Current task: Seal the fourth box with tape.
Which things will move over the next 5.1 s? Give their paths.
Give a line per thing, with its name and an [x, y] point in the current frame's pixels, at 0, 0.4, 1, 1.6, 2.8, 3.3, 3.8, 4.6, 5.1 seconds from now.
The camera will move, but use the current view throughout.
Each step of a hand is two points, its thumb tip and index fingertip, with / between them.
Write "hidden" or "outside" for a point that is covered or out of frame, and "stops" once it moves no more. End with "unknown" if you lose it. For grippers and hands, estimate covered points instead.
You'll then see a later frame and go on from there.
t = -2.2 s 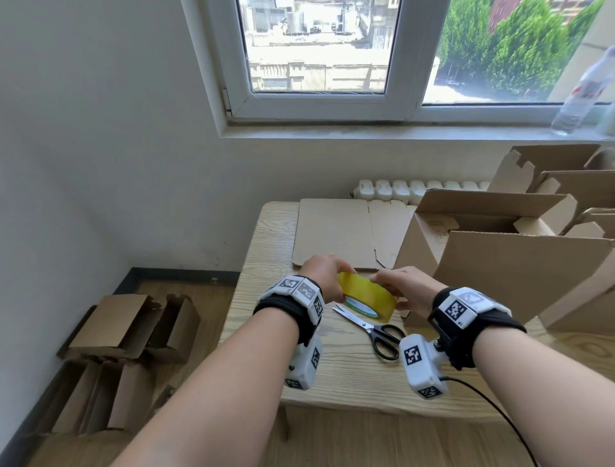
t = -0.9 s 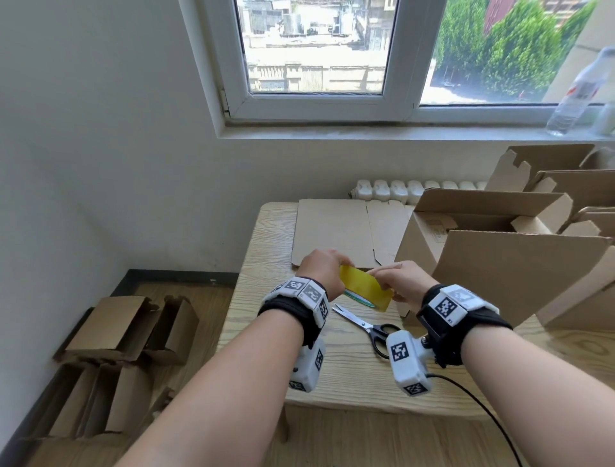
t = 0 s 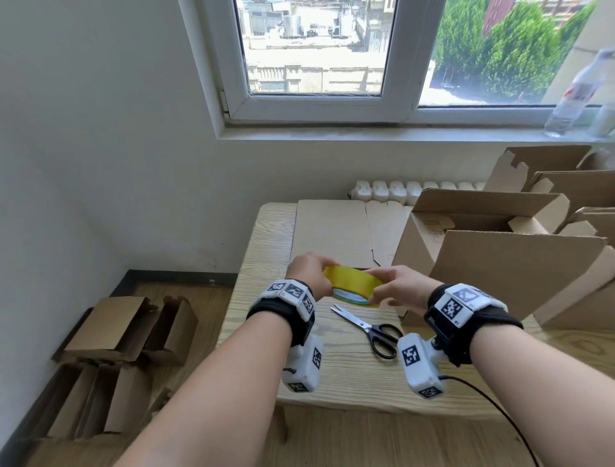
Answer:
yellow tape roll: [353, 285] [359, 278] [356, 278] [356, 274] [359, 257] [360, 251] [363, 269] [358, 274] [366, 266]
left hand: [330, 292]/[339, 267] [338, 268]/[341, 257] [337, 260]/[338, 258] [341, 258]/[336, 256] [348, 264]/[345, 261] [348, 254]/[342, 247] [345, 280]/[344, 239] [343, 256]/[360, 241] [342, 243]/[348, 238]
right hand: [368, 301]/[353, 283] [346, 287]/[357, 284] [345, 290]/[356, 283] [342, 286]/[355, 279] [348, 267]/[360, 263] [348, 260]/[359, 256] [360, 268]/[360, 263] [362, 276]/[356, 273] [348, 254]/[359, 254]

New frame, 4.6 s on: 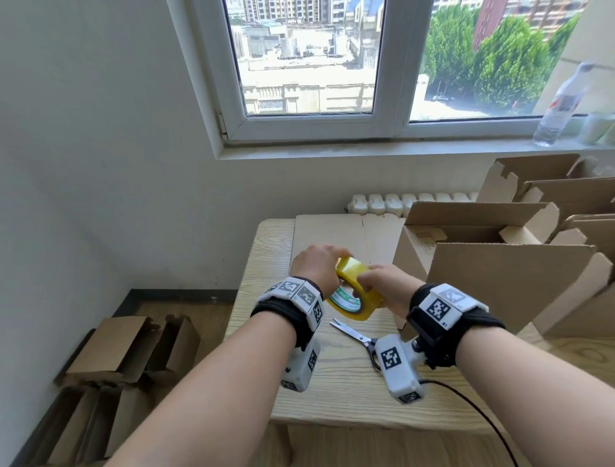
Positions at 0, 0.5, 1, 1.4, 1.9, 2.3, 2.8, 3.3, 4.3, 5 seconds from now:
yellow tape roll: [353, 288] [361, 280] [359, 276] [358, 274] [358, 273] [357, 270] [356, 272] [353, 278] [360, 275] [362, 267]
left hand: [338, 271]/[354, 256] [336, 258]/[342, 253] [331, 251]/[336, 250] [335, 259]/[340, 249] [339, 257]/[341, 250] [334, 256]/[335, 255] [336, 260]/[333, 255] [340, 267]/[333, 273] [343, 250]/[347, 240] [347, 224]/[358, 226]
right hand: [357, 290]/[351, 287] [342, 269]/[353, 268] [342, 273]/[356, 266] [343, 276]/[357, 274] [344, 274]/[358, 270] [342, 272]/[358, 271] [341, 276]/[357, 278] [341, 284]/[353, 279] [345, 273]/[359, 275] [361, 254]/[365, 237]

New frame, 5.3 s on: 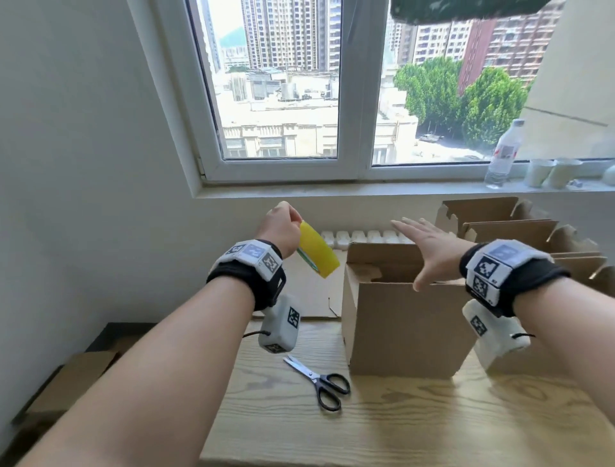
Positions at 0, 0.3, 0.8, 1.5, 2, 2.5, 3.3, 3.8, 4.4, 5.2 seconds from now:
yellow tape roll: [316, 249] [349, 234] [393, 246] [391, 259] [398, 262] [384, 262] [382, 261] [384, 261] [365, 268] [410, 269]
brown cardboard box: [408, 310] [415, 308] [401, 312] [408, 316] [403, 314] [403, 314] [403, 313] [406, 311] [389, 320] [405, 320]
left hand: [293, 220]/[300, 221] [317, 219]/[324, 216] [356, 252]/[367, 248] [362, 279]/[371, 269] [344, 276]/[344, 266] [329, 285]/[327, 280] [344, 290]/[348, 279] [388, 305]/[377, 287] [371, 304]/[354, 278] [365, 308]/[349, 265]
right hand: [413, 288]/[392, 221] [425, 290]/[402, 244] [413, 282]/[406, 270] [409, 266]/[423, 256] [417, 260]/[421, 249] [399, 254]/[403, 243] [400, 253]/[402, 241] [393, 271]/[396, 265] [373, 274]/[382, 276] [428, 258]/[415, 249]

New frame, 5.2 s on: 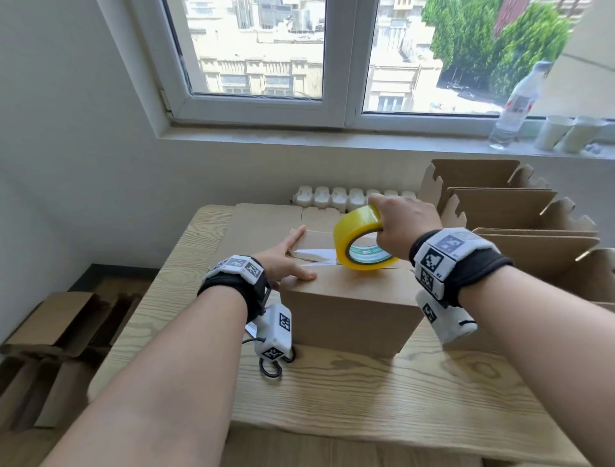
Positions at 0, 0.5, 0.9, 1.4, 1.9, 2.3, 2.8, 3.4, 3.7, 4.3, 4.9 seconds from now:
yellow tape roll: [366, 238] [356, 240] [351, 234] [346, 237] [378, 239] [376, 240] [376, 239] [396, 239] [410, 240] [442, 251] [436, 264]
brown cardboard box: [352, 295] [348, 295] [338, 294] [338, 292] [346, 294] [345, 294] [348, 293] stops
left hand: [314, 276]/[306, 228] [317, 254]/[304, 230] [299, 252]/[290, 228] [316, 248]/[315, 223] [320, 252]/[325, 227] [323, 250]/[325, 228] [343, 252]/[342, 230] [344, 254]/[344, 230] [344, 254]/[346, 230] stops
right hand: [388, 227]/[375, 215] [372, 219]/[360, 213] [366, 241]/[371, 223] [370, 234]/[367, 220] [405, 226]/[390, 215] [392, 220]/[384, 214] [396, 226]/[389, 206] [426, 232]/[417, 225] [444, 234]/[434, 223] [474, 245]/[462, 233] [465, 258]/[460, 247]

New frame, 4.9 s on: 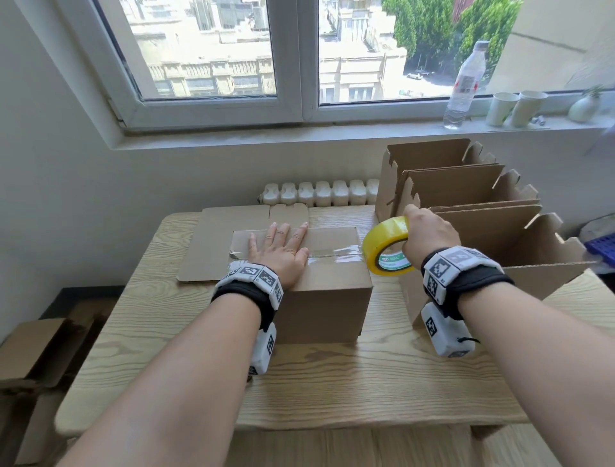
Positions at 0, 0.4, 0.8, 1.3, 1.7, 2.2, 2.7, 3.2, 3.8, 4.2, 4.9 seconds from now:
yellow tape roll: [390, 246] [388, 252] [391, 252] [374, 186] [282, 199] [239, 238] [257, 236] [283, 233] [299, 248] [301, 239] [340, 228]
brown cardboard box: [309, 285] [306, 285] [315, 286] [334, 270] [308, 280] [294, 287] [296, 289] [302, 286] [305, 301] [313, 295] [333, 280]
left hand: [307, 246]/[303, 222] [371, 280]/[353, 229] [350, 303]/[360, 227] [352, 264]/[346, 192] [288, 284]/[269, 215] [258, 282]/[249, 252] [262, 281]/[251, 240] [255, 262]/[252, 243] [271, 287]/[271, 269] [288, 286]/[276, 277] [330, 267]/[316, 251]
right hand: [416, 238]/[411, 227] [416, 243]/[412, 235] [415, 240]/[412, 231] [398, 174]/[397, 148] [287, 178]/[278, 156] [261, 231]/[254, 212] [281, 234]/[276, 229] [303, 232]/[308, 223] [295, 240]/[333, 239] [297, 223]/[323, 211] [343, 219]/[345, 216]

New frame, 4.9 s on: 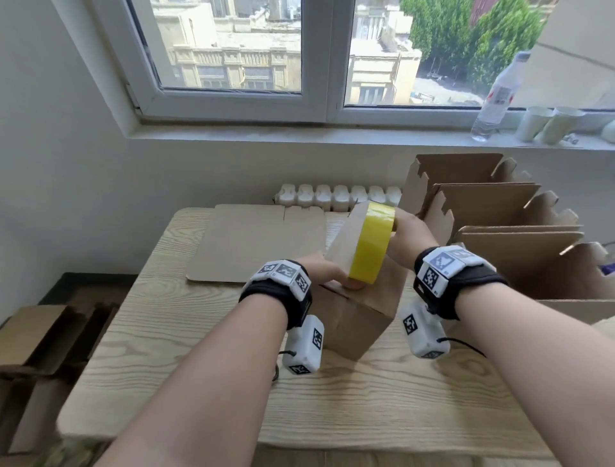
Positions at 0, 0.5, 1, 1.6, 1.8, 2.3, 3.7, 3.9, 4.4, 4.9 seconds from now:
yellow tape roll: [371, 243] [371, 253] [375, 251] [375, 251] [375, 251] [375, 251] [373, 244] [370, 241] [370, 240] [351, 219]
black-handled scissors: [275, 374] [275, 374] [275, 374] [275, 374] [275, 374] [267, 367] [429, 300] [418, 291] [415, 292] [414, 296]
left hand: [359, 284]/[342, 264] [352, 301]/[338, 270] [314, 314]/[305, 276] [226, 343]/[233, 335] [217, 351]/[225, 344] [223, 360]/[229, 355] [348, 279]/[360, 276] [346, 277]/[362, 269] [348, 276]/[365, 262] [351, 257]/[357, 241]
right hand: [374, 233]/[376, 229] [382, 249]/[393, 238] [378, 310]/[383, 319] [278, 352]/[275, 358] [264, 362]/[261, 363] [267, 390]/[274, 369] [445, 316]/[431, 301] [438, 302]/[417, 291] [426, 316]/[414, 295] [430, 318]/[415, 299]

